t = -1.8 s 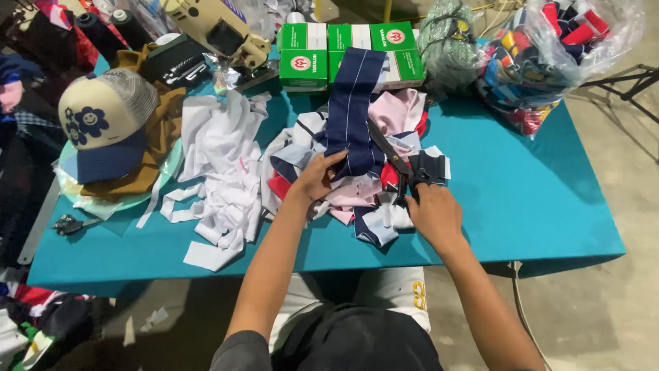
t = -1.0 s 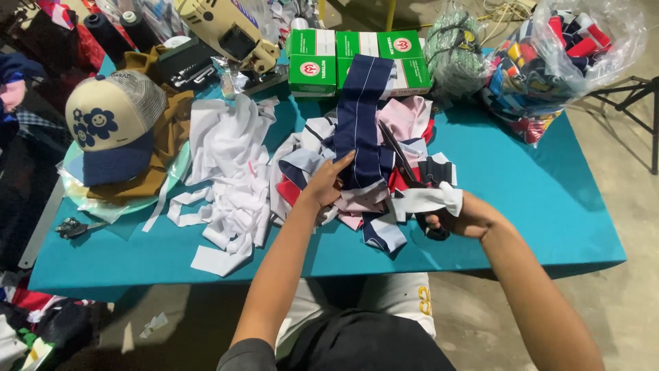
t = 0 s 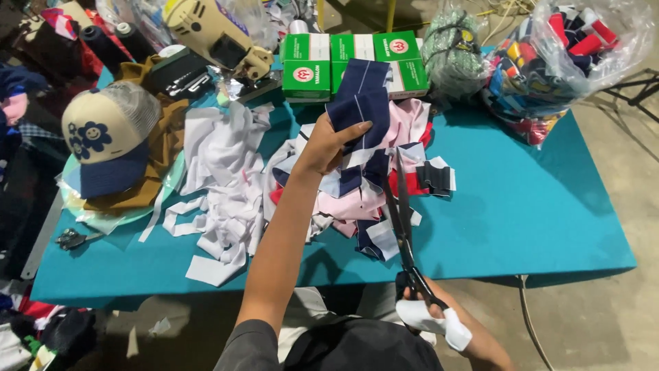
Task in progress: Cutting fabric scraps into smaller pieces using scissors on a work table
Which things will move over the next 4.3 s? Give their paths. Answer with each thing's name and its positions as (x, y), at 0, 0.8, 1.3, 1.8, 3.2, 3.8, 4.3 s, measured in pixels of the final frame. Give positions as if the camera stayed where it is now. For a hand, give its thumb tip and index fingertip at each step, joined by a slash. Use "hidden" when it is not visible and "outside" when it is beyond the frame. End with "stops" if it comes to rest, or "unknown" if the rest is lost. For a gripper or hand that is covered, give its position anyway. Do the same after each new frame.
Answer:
large black tailor scissors: (405, 247) (395, 232) (388, 236) stops
navy fabric strip with white pinstripes: (362, 113) (368, 129) (361, 136) (361, 140) (366, 138) stops
left hand: (370, 126)/(365, 109) (392, 181)/(374, 142) (379, 193)/(370, 163) (373, 204)/(371, 158) (375, 194)/(375, 146) (373, 194)/(368, 151) (373, 195)/(367, 150)
right hand: (432, 303)/(401, 288) (398, 286)/(387, 274) (392, 294)/(382, 285) (394, 302)/(381, 289) (386, 292)/(390, 292) stops

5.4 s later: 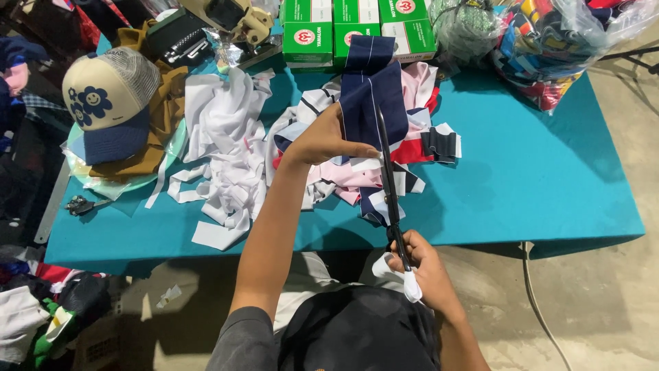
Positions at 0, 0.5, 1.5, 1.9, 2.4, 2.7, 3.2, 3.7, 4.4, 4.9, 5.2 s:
large black tailor scissors: (391, 199) (391, 198) (387, 196) (385, 197) (384, 196) (384, 195) (384, 207) (423, 182) (400, 173) (401, 199) (389, 207)
navy fabric strip with white pinstripes: (371, 95) (372, 97) (370, 95) (369, 93) (368, 94) (367, 93) (365, 102) (337, 32) (359, 116) (352, 111) (357, 105)
left hand: (375, 154)/(369, 111) (377, 161)/(381, 108) (375, 161)/(374, 108) (373, 161)/(369, 104) (372, 160)/(370, 99) (361, 160)/(364, 98) (369, 133)/(372, 106) (309, 19)/(312, 13) (362, 78)/(353, 94) (340, 106)/(342, 110) (351, 92)/(351, 106)
right hand: (386, 256)/(395, 254) (390, 258)/(392, 253) (384, 253)/(391, 250) (381, 253)/(389, 251) (380, 251)/(388, 250) (378, 251)/(384, 247) (396, 273)/(395, 267) (429, 242)/(419, 227) (401, 256)/(385, 223) (425, 271)/(392, 250) (418, 270)/(392, 258)

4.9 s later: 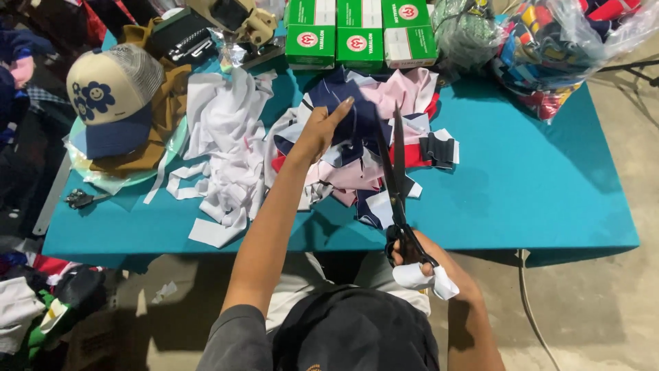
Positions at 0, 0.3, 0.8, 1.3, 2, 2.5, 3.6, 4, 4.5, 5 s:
large black tailor scissors: (397, 202) (385, 209) (383, 205) (384, 197) (378, 195) (379, 193) (381, 193) (381, 193) (380, 192) (382, 197)
navy fabric strip with white pinstripes: (352, 113) (357, 108) (362, 113) (357, 113) (354, 109) (358, 108) (363, 116) (362, 117) (362, 117) (367, 121)
left hand: (341, 108)/(343, 112) (352, 94)/(352, 109) (362, 115)/(370, 122) (370, 147)/(362, 122) (364, 148)/(358, 115) (363, 150)/(359, 113) (349, 104)/(362, 101) (349, 103)/(364, 101) (348, 102)/(364, 101) (357, 109)/(368, 105)
right hand: (419, 274)/(388, 252) (412, 273)/(388, 261) (397, 259)/(385, 256) (388, 263)/(376, 245) (380, 261)/(374, 241) (381, 262)/(374, 241) (378, 250)/(379, 238) (378, 247)/(380, 239) (376, 245)/(380, 239) (379, 262)/(374, 246)

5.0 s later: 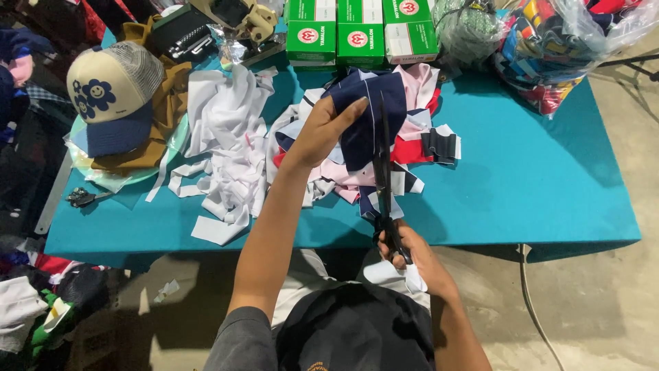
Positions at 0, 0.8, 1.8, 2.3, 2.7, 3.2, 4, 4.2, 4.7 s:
large black tailor scissors: (385, 193) (407, 203) (376, 216) (380, 201) (382, 199) stops
navy fabric strip with white pinstripes: (371, 115) (354, 117) (358, 116) (352, 115) (355, 116) (356, 113) (365, 116) stops
left hand: (360, 104)/(371, 100) (351, 98)/(358, 104) (358, 113)/(364, 119) (376, 142)/(366, 127) (384, 143)/(372, 126) (373, 128)/(372, 126) (360, 84)/(350, 123) stops
right hand: (384, 257)/(378, 241) (421, 271)/(400, 256) (396, 281)/(375, 267) (387, 263)/(379, 247) (384, 261)/(379, 246) (385, 264)/(379, 246) (392, 270)/(386, 252) (392, 267)/(389, 250) (379, 261)/(389, 250)

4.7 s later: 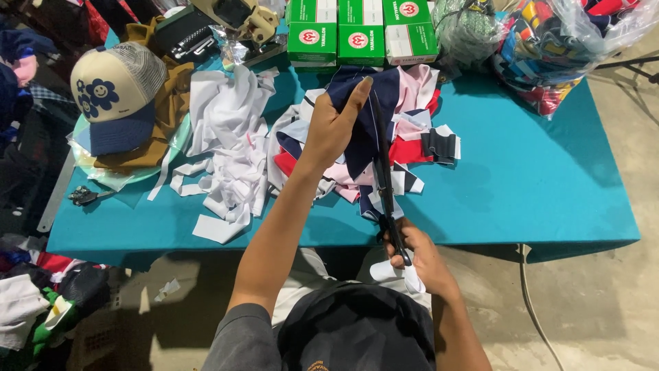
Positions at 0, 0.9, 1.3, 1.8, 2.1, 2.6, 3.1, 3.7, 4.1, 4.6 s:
large black tailor scissors: (385, 193) (384, 191) (384, 190) (385, 190) (384, 189) (386, 206) (438, 158) (433, 154) stops
navy fabric strip with white pinstripes: (369, 113) (365, 113) (366, 112) (365, 113) (365, 112) (352, 118) (350, 66) (369, 130) (369, 126) (377, 152)
left hand: (365, 82)/(356, 119) (360, 86)/(350, 119) (360, 85)/(348, 120) (360, 84)/(351, 118) (359, 83)/(348, 121) (336, 86)/(329, 102) (317, 46)/(316, 64) (368, 153)/(380, 155) (359, 101)/(371, 95) (365, 143)/(370, 143)
right hand: (379, 258)/(390, 247) (382, 250)/(386, 240) (383, 247)/(388, 240) (381, 247)/(389, 240) (380, 247)/(388, 240) (413, 267)/(393, 256) (432, 200)/(425, 200) (461, 176)/(418, 186) stops

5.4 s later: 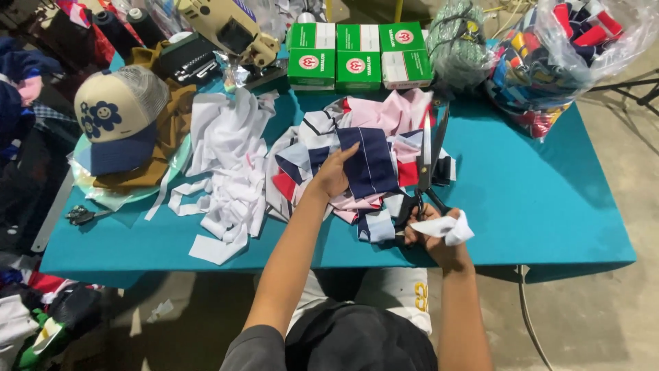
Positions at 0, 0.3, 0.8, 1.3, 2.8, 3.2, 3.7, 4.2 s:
large black tailor scissors: (425, 175) (422, 187) (379, 221) (390, 218) (383, 223) (377, 223) (374, 231) (377, 222)
navy fabric strip with white pinstripes: (368, 161) (365, 145) (357, 123) (361, 127) (347, 116) (342, 123) (332, 105) (355, 138)
left hand: (353, 150)/(358, 144) (356, 138)/(357, 123) (347, 112)/(357, 101) (352, 119)/(363, 118) (361, 129)/(352, 125) (357, 129)/(350, 123) (343, 116)/(335, 96) (366, 168)/(359, 124)
right hand: (441, 205)/(409, 209) (483, 252)/(413, 232) (414, 284)/(377, 270) (421, 286)/(387, 267) (402, 292)/(377, 264) (404, 295)/(374, 271) (404, 303)/(375, 276) (404, 298)/(373, 270)

